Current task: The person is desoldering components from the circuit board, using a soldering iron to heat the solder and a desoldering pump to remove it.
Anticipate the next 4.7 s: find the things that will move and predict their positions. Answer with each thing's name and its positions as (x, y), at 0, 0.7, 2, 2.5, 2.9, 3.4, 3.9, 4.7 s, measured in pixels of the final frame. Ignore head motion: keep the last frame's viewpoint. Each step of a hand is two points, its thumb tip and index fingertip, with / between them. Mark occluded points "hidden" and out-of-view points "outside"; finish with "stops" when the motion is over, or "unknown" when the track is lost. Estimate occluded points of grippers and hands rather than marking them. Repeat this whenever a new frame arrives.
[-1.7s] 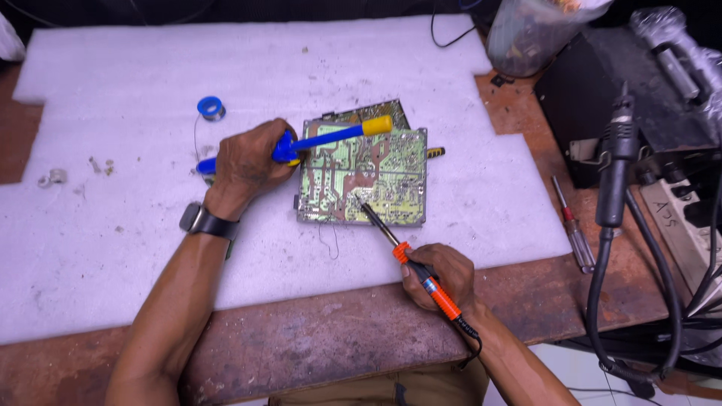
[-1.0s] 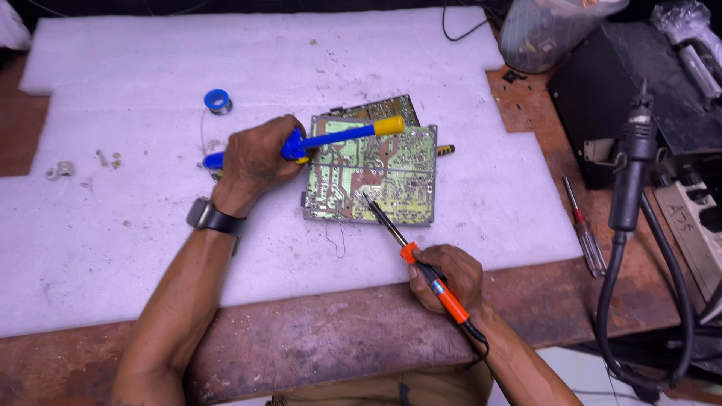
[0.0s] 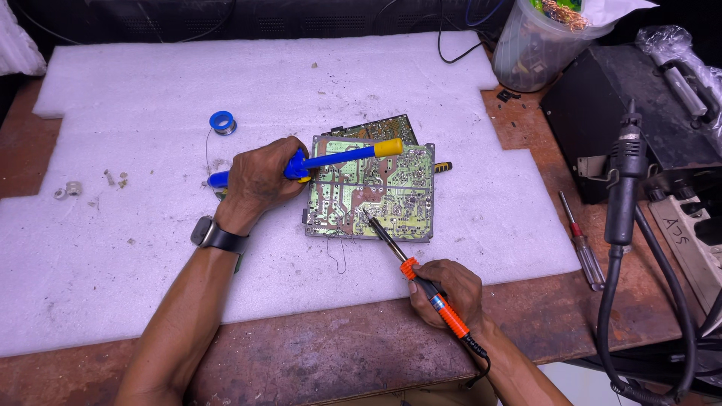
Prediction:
blue and yellow desoldering pump: (299, 166) (299, 167) (288, 146) (313, 182) (347, 264) (379, 289) (398, 302) (380, 304)
orange soldering iron: (420, 280) (421, 279) (419, 280) (461, 261) (483, 244) (450, 261) (436, 259) (498, 286)
left hand: (307, 167)/(297, 161) (310, 167)/(296, 160) (316, 155)/(283, 124) (316, 186)/(322, 152) (342, 241)/(351, 245) (378, 269)/(380, 276) (414, 283)/(412, 285) (398, 328)/(378, 292)
right hand: (413, 282)/(419, 272) (413, 282)/(419, 272) (414, 284)/(418, 273) (459, 261)/(465, 249) (484, 245)/(484, 229) (449, 257)/(446, 245) (436, 255)/(430, 245) (499, 285)/(496, 270)

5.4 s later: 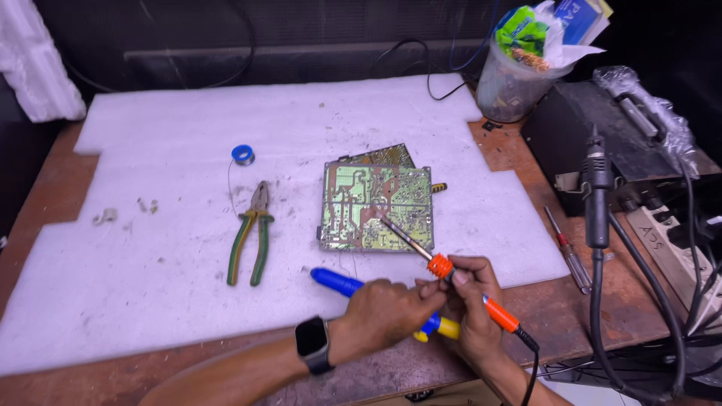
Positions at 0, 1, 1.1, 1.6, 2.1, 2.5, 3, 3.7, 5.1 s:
blue and yellow desoldering pump: (420, 319) (337, 147) (335, 147) (341, 150) stops
orange soldering iron: (456, 279) (418, 292) (417, 292) (411, 296) stops
left hand: (431, 299)/(428, 298) (358, 148)/(343, 120) (357, 151)/(345, 121) (358, 155)/(351, 126) (357, 156)/(354, 129) (357, 156)/(354, 129) (356, 156)/(353, 131) (359, 163)/(359, 133) (357, 163)/(356, 134)
right hand: (456, 275)/(451, 266) (413, 293)/(412, 283) (412, 294)/(413, 283) (403, 297)/(402, 287) stops

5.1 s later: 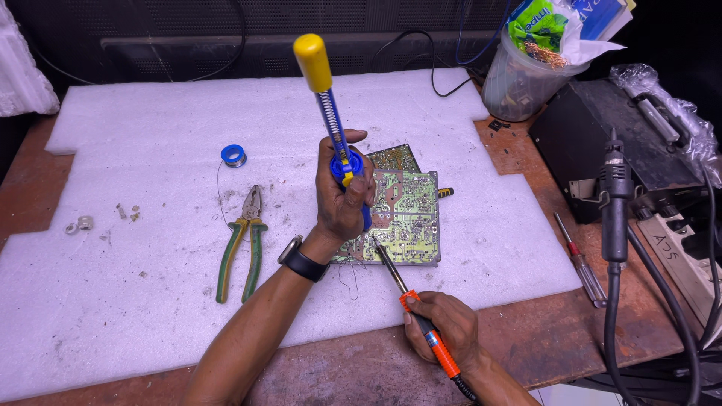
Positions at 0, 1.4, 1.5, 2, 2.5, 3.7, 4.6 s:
blue and yellow desoldering pump: (346, 167) (300, 161) (302, 152) (329, 167) (338, 174) (421, 321) (310, 144)
orange soldering iron: (419, 314) (435, 310) (435, 310) (428, 312) (470, 289) (452, 278) (422, 308)
left hand: (363, 177)/(362, 141) (313, 170)/(312, 136) (320, 152)/(317, 126) (348, 184)/(331, 163) (346, 188)/(335, 165) (419, 300)/(421, 300) (330, 148)/(323, 121)
right hand: (409, 313)/(411, 305) (429, 308)/(432, 298) (429, 308)/(432, 298) (420, 313)/(425, 302) (469, 288)/(473, 277) (458, 276)/(441, 263) (415, 311)/(408, 299)

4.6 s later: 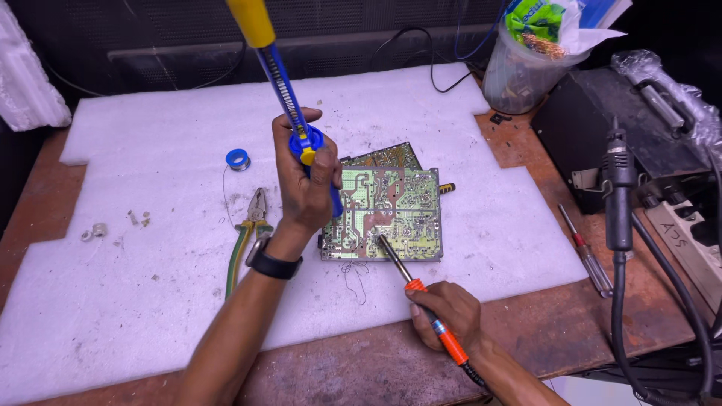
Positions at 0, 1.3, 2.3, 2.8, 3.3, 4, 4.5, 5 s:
blue and yellow desoldering pump: (306, 144) (334, 151) (353, 159) (384, 206) (287, 130) (314, 163) (311, 147) (388, 283)
orange soldering iron: (424, 302) (423, 305) (422, 305) (436, 312) (447, 293) (450, 289) (460, 277) (508, 251)
left hand: (325, 148)/(318, 122) (345, 155)/(348, 133) (363, 166)/(371, 142) (396, 215)/(401, 199) (317, 129)/(295, 113) (324, 167)/(309, 160) (333, 154)/(316, 139) (376, 266)/(383, 268)
right hand: (417, 306)/(411, 294) (416, 308)/(409, 299) (415, 308)/(406, 298) (432, 316)/(423, 307) (443, 295)/(437, 282) (446, 290)/(441, 279) (455, 284)/(457, 263) (522, 261)/(505, 231)

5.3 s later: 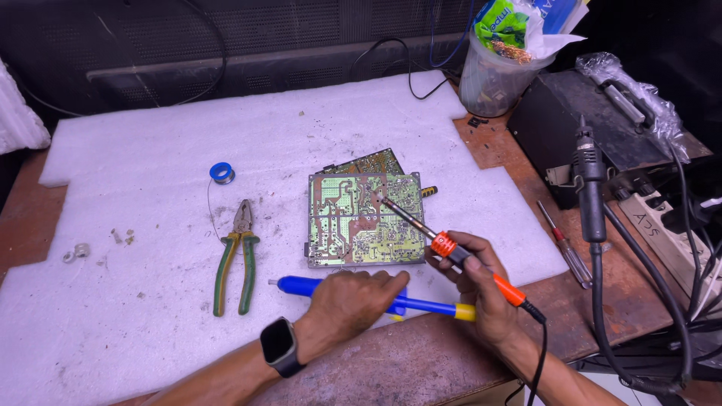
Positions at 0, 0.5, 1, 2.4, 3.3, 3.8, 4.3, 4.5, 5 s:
blue and yellow desoldering pump: (393, 301) (421, 305) (324, 246) (347, 218) (359, 212) stops
orange soldering iron: (459, 256) (448, 258) (450, 292) (424, 308) stops
left hand: (391, 291)/(388, 287) (426, 288)/(428, 289) (341, 262)/(331, 252) (347, 236)/(346, 233) (363, 231)/(358, 221) stops
right hand: (468, 261)/(450, 238) (455, 263)/(438, 240) (447, 303)/(443, 284) (421, 310)/(412, 301) (421, 307)/(412, 296) (413, 313)/(406, 301) stops

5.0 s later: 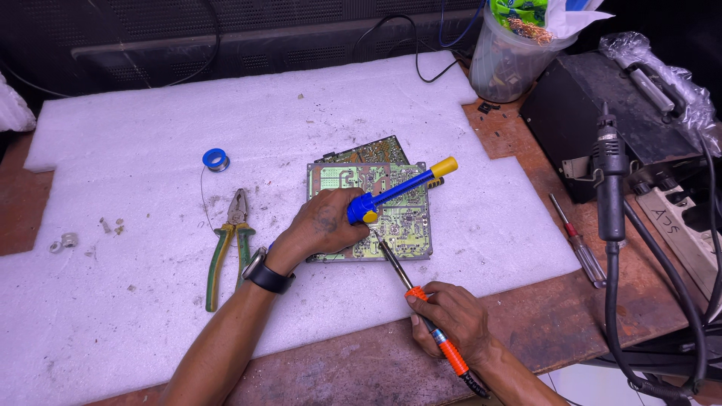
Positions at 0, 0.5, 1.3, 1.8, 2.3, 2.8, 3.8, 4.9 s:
blue and yellow desoldering pump: (363, 209) (363, 209) (346, 201) (292, 157) (280, 153) (294, 173) (300, 176) (298, 168)
left hand: (363, 227)/(359, 221) (363, 229)/(358, 221) (356, 226)/(352, 212) (302, 171)/(289, 165) (280, 153)/(296, 138) (294, 190)/(306, 160) (306, 195)/(316, 162) (303, 179)/(317, 154)

